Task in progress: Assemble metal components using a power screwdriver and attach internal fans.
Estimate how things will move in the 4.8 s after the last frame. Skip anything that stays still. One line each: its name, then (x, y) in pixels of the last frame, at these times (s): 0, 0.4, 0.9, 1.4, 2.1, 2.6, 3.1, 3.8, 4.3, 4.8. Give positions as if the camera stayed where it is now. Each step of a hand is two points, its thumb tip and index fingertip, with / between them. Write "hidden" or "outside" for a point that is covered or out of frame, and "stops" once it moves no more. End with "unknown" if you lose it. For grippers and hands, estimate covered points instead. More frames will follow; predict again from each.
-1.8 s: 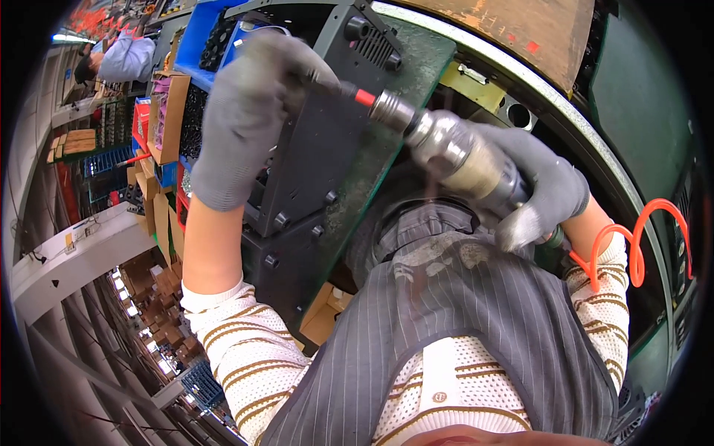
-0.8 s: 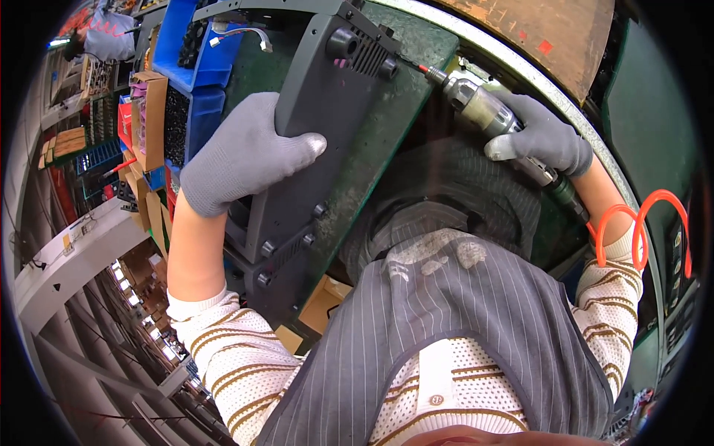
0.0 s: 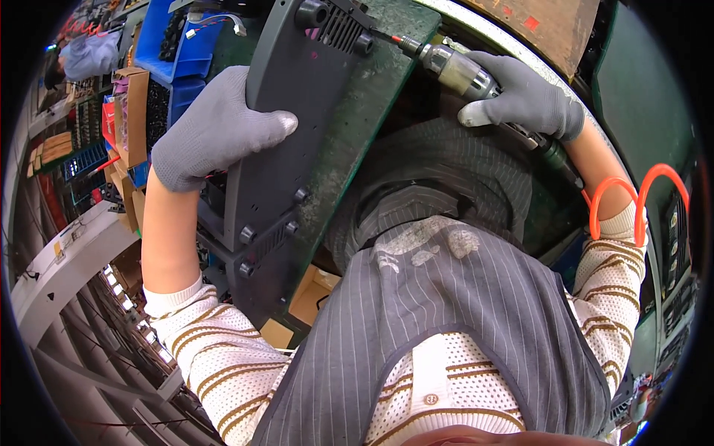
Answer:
pneumatic screwdriver: (474, 81) (481, 115) (466, 118) (468, 123) (411, 263) (416, 261) (394, 274) (347, 266) (348, 262) (390, 244)
dark gray metal chassis: (284, 117) (319, 92) stops
dark gray metal chassis: (262, 281) (262, 281) (262, 281) (262, 281) (262, 281) (262, 281) (262, 281) (260, 264) (261, 256) (249, 273)
left hand: (291, 121)/(293, 105) (288, 113)/(250, 118) (205, 130)/(224, 168) (359, 233)/(374, 219) (297, 209)/(314, 227) (297, 204)/(311, 227) (284, 245)/(308, 241) (225, 251)/(229, 258) (226, 235)/(231, 251) (307, 217)/(324, 197)
right hand: (468, 116)/(457, 66) (479, 151)/(469, 108) (462, 150)/(454, 114) (460, 155)/(457, 116) (428, 319)/(401, 239) (431, 313)/(401, 236) (414, 322)/(382, 266) (359, 316)/(348, 264) (355, 310)/(337, 249) (401, 298)/(378, 226)

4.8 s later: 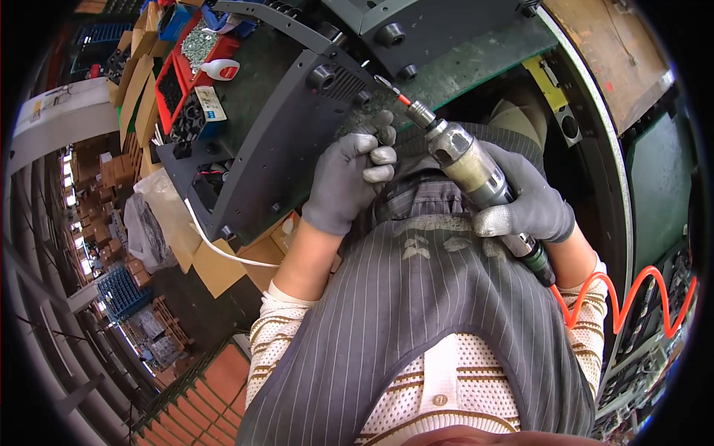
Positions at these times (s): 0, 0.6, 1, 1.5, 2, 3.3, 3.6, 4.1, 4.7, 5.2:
pneumatic screwdriver: (475, 176) (477, 182) (467, 189) (467, 186) (450, 155) (470, 175) (473, 183) (470, 192) (468, 195) (463, 196)
left hand: (368, 126)/(393, 118) (369, 126)/(389, 121) (362, 108)/(392, 110) (366, 109)/(390, 114) (310, 93)/(283, 65) (351, 151)/(374, 137) (355, 134)/(374, 121) (341, 110)/(373, 107) (353, 110)/(387, 111) (361, 116)/(388, 122)
right hand: (478, 232)/(453, 162) (479, 235)/(458, 173) (473, 235)/(447, 173) (474, 236)/(441, 178) (448, 197)/(432, 151) (474, 218)/(452, 166) (478, 227)/(454, 174) (479, 244)/(448, 178) (476, 244)/(442, 186) (472, 245)/(436, 185)

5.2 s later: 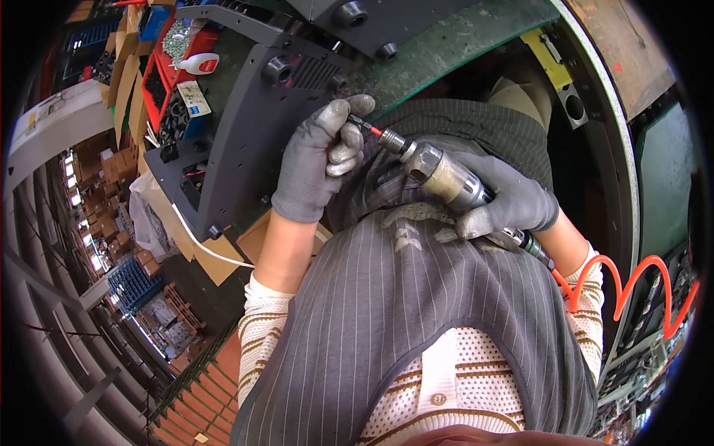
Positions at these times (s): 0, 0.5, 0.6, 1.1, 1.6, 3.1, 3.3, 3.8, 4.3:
pneumatic screwdriver: (453, 184) (447, 136) (442, 134) (436, 137) (431, 131) (458, 143) (467, 142) (605, 203) (608, 163)
dark gray metal chassis: (418, 16) (418, 16) (418, 16) (418, 16) (418, 16) (418, 16) (418, 16) outside hidden
dark gray metal chassis: (248, 143) (248, 143) (248, 143) (263, 145) (259, 145) (261, 135) stops
left hand: (339, 103)/(371, 106) (210, 106)/(232, 102) (220, 77)/(232, 64) (298, 99)/(314, 66) (298, 97)/(312, 63) (126, 105)/(135, 94) (151, 34)/(154, 13) outside unknown
right hand: (461, 239)/(425, 172) (441, 175)/(428, 133) (437, 175)/(423, 132) (431, 172)/(425, 137) (427, 169)/(416, 129) (471, 187)/(456, 139) (470, 183)/(456, 135) (589, 191)/(585, 187) (599, 139)/(583, 148)

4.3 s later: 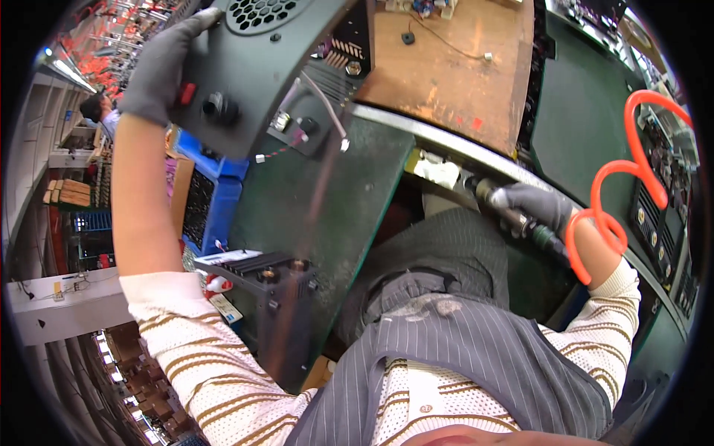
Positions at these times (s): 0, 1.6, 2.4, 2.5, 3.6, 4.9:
pneumatic screwdriver: (515, 214) (510, 184) stops
dark gray metal chassis: (284, 67) (272, 35) stops
dark gray metal chassis: (279, 318) (316, 254) (243, 99) (254, 72) outside outside
brown wooden pallet board: (452, 67) (356, 43) (377, 23) (377, 23) (339, 57) (267, 36)
green pallet board carrying black panels: (597, 139) (597, 139) (611, 130) (617, 128) (603, 134) (575, 115)
left hand: (217, 10)/(227, 16) (288, 362)/(289, 355) (177, 138)/(177, 119) (172, 101)/(175, 85) (382, 79)/(371, 51) (372, 109)/(372, 87)
right hand: (501, 202)/(499, 214) (422, 124)/(423, 101) (570, 157)/(572, 136) (571, 160)/(573, 138) (579, 175)/(581, 153) (567, 170)/(568, 144)

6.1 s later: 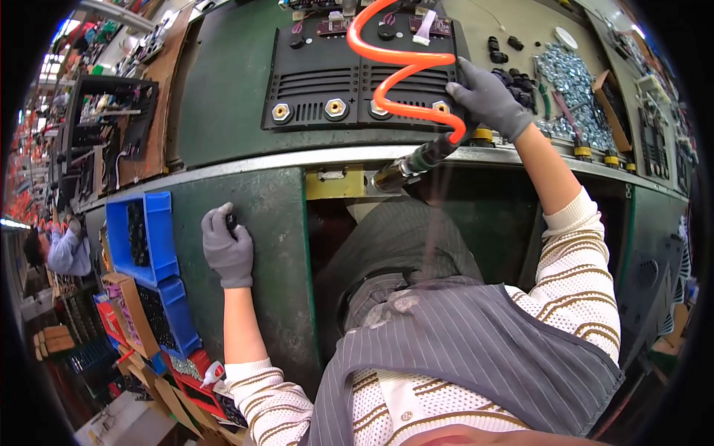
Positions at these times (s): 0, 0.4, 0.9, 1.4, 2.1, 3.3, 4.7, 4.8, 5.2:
small black fitting: (231, 222) (228, 226) (230, 225) (229, 221) (227, 220) (203, 277) (220, 344) stops
green pallet board carrying black panels: (312, 84) (277, 90) stops
left hand: (234, 229)/(229, 208) (235, 231)/(229, 211) (240, 233)/(233, 213) (239, 231)/(235, 208) (229, 231)/(224, 207) (209, 281)/(198, 266) (139, 290)/(140, 303) (137, 297)/(137, 304) (130, 278)/(124, 271)
right hand: (449, 85)/(454, 66) (383, 22)/(398, 11) outside outside (533, 66)/(531, 57) (538, 58)/(535, 47) (442, 54)/(433, 54) stops

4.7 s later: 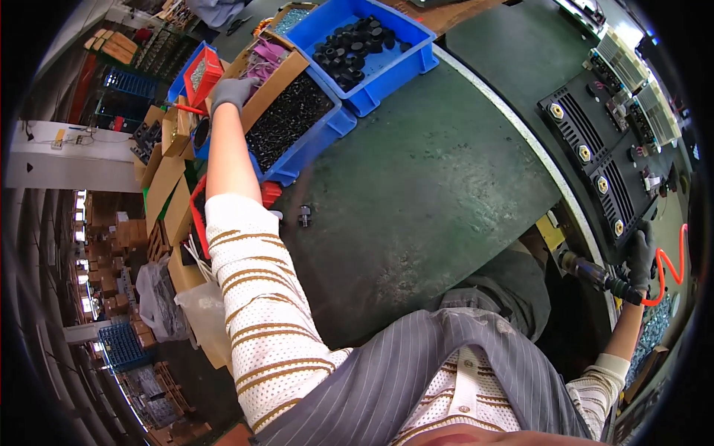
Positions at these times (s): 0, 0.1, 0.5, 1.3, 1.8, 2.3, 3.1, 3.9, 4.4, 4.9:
pink-sleeved metal strap: hidden hidden (316, 44) (449, 129) (577, 134) (599, 151) hidden hidden (607, 151) (607, 151)
pink-sleeved metal strap: hidden hidden (331, 48) (504, 182) (504, 182) (504, 182) (504, 182) (504, 182) (472, 173) (608, 209)
left hand: (259, 78)/(242, 88) (250, 80)/(239, 86) (313, 55)/(311, 44) (429, 142)/(429, 134) (578, 111)/(567, 101) (611, 135)/(600, 127) (612, 130)/(608, 121) (491, 128)/(491, 100) (439, 180)/(436, 161) (608, 187)/(606, 174)
right hand: (640, 230)/(637, 224) (640, 232)/(637, 226) (643, 239)/(639, 228) (655, 241)/(648, 226) (620, 168)/(616, 143) (593, 159)/(588, 144) (597, 159)/(597, 147) (589, 145)/(597, 139) (654, 244)/(652, 222) (638, 262)/(640, 242)

